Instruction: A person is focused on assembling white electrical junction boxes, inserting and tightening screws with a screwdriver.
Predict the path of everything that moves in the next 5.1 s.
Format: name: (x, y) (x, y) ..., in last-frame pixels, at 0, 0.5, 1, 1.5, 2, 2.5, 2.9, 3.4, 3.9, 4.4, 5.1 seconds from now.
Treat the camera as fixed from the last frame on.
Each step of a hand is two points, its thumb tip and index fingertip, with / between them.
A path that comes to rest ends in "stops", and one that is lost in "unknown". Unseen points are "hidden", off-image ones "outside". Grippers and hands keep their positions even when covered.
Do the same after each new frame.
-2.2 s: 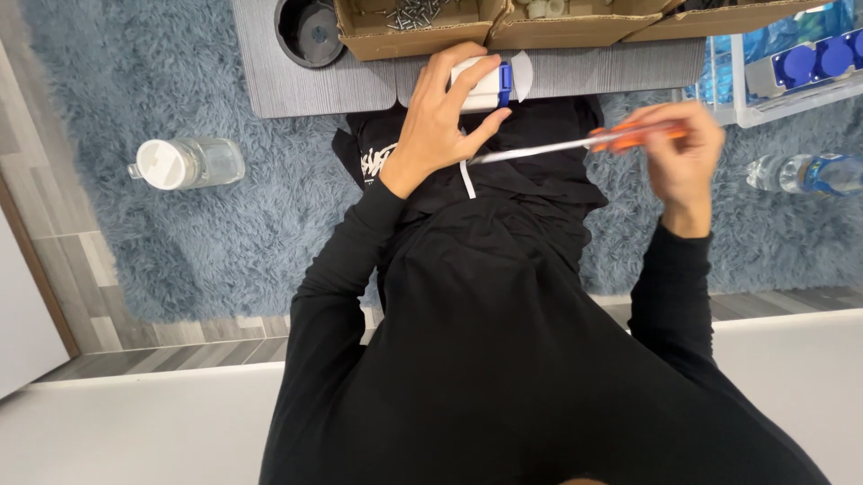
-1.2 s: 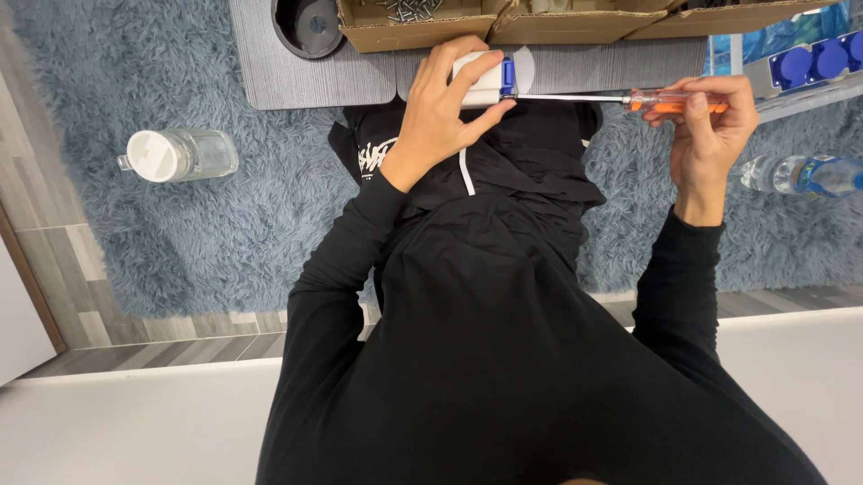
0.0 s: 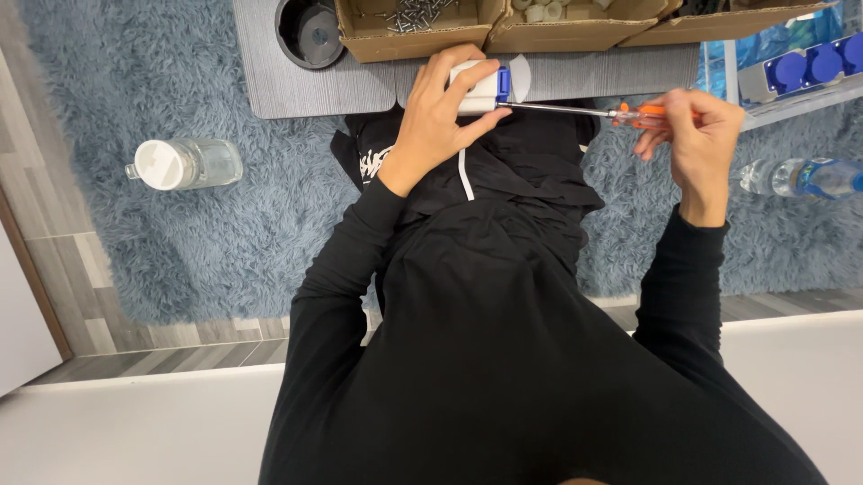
left hand: (508, 106)/(495, 65) (508, 106)/(495, 65) (508, 106)/(495, 64) (508, 105)/(495, 64) (507, 106)/(494, 64) (497, 108)/(495, 64) (493, 108)/(492, 65) (486, 99)/(487, 59) stops
right hand: (666, 92)/(647, 106) (653, 114)/(653, 94) (651, 117)/(659, 100) (653, 113)/(658, 102) (655, 106)/(653, 102) (659, 100)/(648, 105) (657, 102)/(641, 105) (655, 95)/(641, 95) (653, 91)/(639, 96) (657, 98)/(646, 95) (654, 105)/(648, 90)

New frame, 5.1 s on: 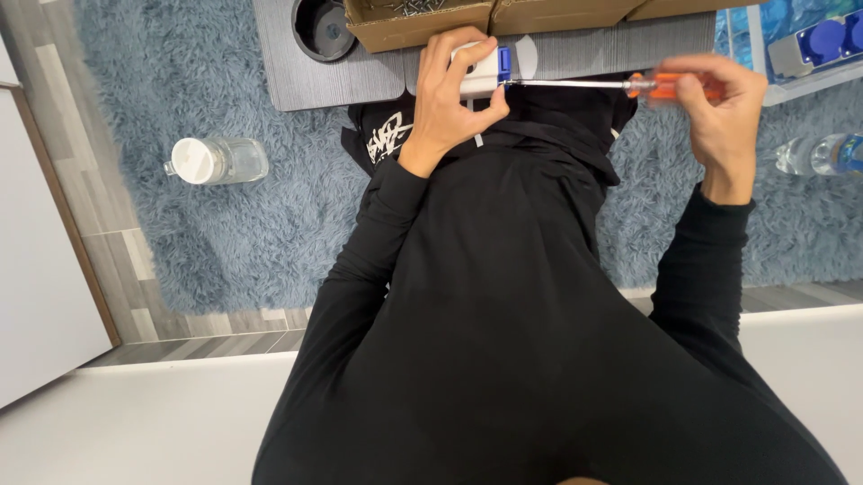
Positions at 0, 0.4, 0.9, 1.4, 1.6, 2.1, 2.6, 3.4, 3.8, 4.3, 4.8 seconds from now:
orange-handled screwdriver: (622, 85) (627, 82) (637, 76) (646, 68) (651, 71) (652, 68) (664, 63) (643, 69) (632, 74) stops
left hand: (499, 85)/(493, 46) (502, 79)/(495, 42) (510, 76)/(514, 71) (492, 77)/(493, 72) (482, 68)/(480, 58) unknown
right hand: (671, 83)/(664, 69) (668, 92)/(676, 72) (677, 88)/(690, 68) (688, 80)/(702, 59) (696, 81)/(708, 56) (725, 71)/(724, 62) (736, 70)/(743, 60) (716, 58)/(721, 55) (701, 64)/(703, 60) (702, 49)/(695, 60) (694, 49)/(687, 76)

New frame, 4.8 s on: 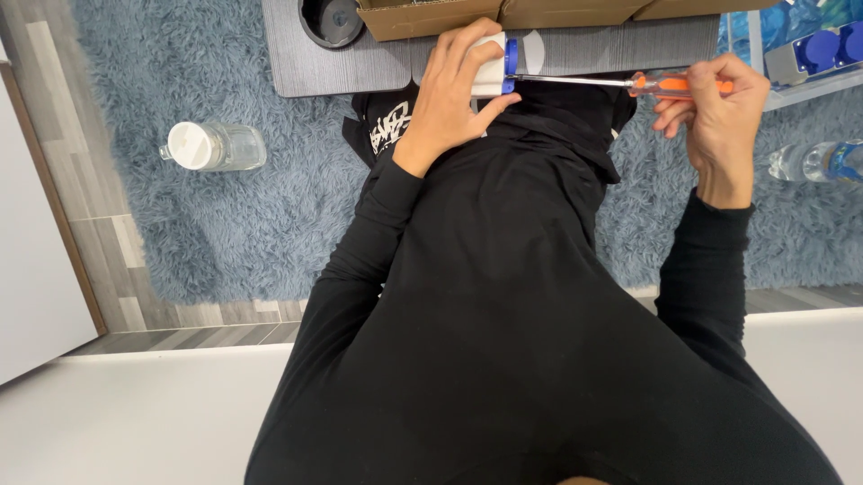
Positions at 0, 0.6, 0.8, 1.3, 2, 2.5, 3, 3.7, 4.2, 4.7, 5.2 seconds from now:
left hand: (520, 93)/(501, 54) (519, 93)/(501, 54) (520, 92)/(501, 53) (520, 93)/(501, 54) (520, 94)/(501, 54) (519, 94)/(500, 54) (518, 93)/(500, 54) (516, 91)/(517, 51) (516, 91)/(514, 51) (505, 82)/(515, 50) (497, 82)/(512, 52)
right hand: (692, 58)/(683, 84) (663, 95)/(686, 85) (678, 82)/(669, 62) (660, 95)/(674, 76) (662, 88)/(667, 66) (663, 91)/(675, 68) (671, 84)/(670, 77) (665, 95)/(674, 80) (674, 78)/(668, 81) (683, 70)/(662, 77) (660, 88)/(665, 67)

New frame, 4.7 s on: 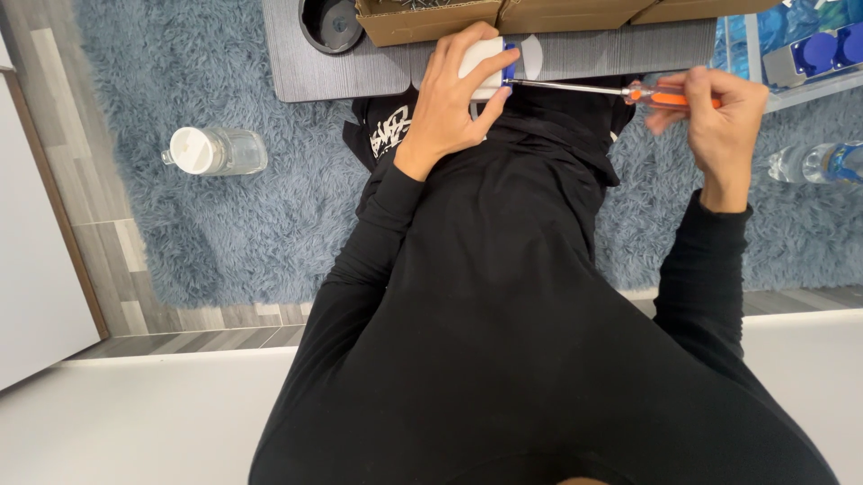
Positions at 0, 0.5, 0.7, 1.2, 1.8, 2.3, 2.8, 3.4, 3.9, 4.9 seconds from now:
orange-handled screwdriver: (622, 92) (618, 88) (613, 92) (628, 95) (646, 71) (653, 74) (650, 81) (635, 85) (630, 89) (618, 97)
left hand: (505, 87)/(515, 55) (497, 87)/(512, 57) (495, 86)/(510, 58) (501, 85)/(511, 66) (477, 21)/(464, 19) (515, 90)/(494, 39) (505, 90)/(503, 51) (511, 87)/(509, 66) stops
right hand: (681, 74)/(660, 81) (659, 92)/(663, 70) (664, 78)/(654, 78) (674, 104)/(680, 91) (692, 107)/(713, 76) (733, 74)/(737, 70) (730, 75)/(729, 74) (705, 78)/(708, 76) (699, 77)/(694, 75) (670, 82)/(662, 89)

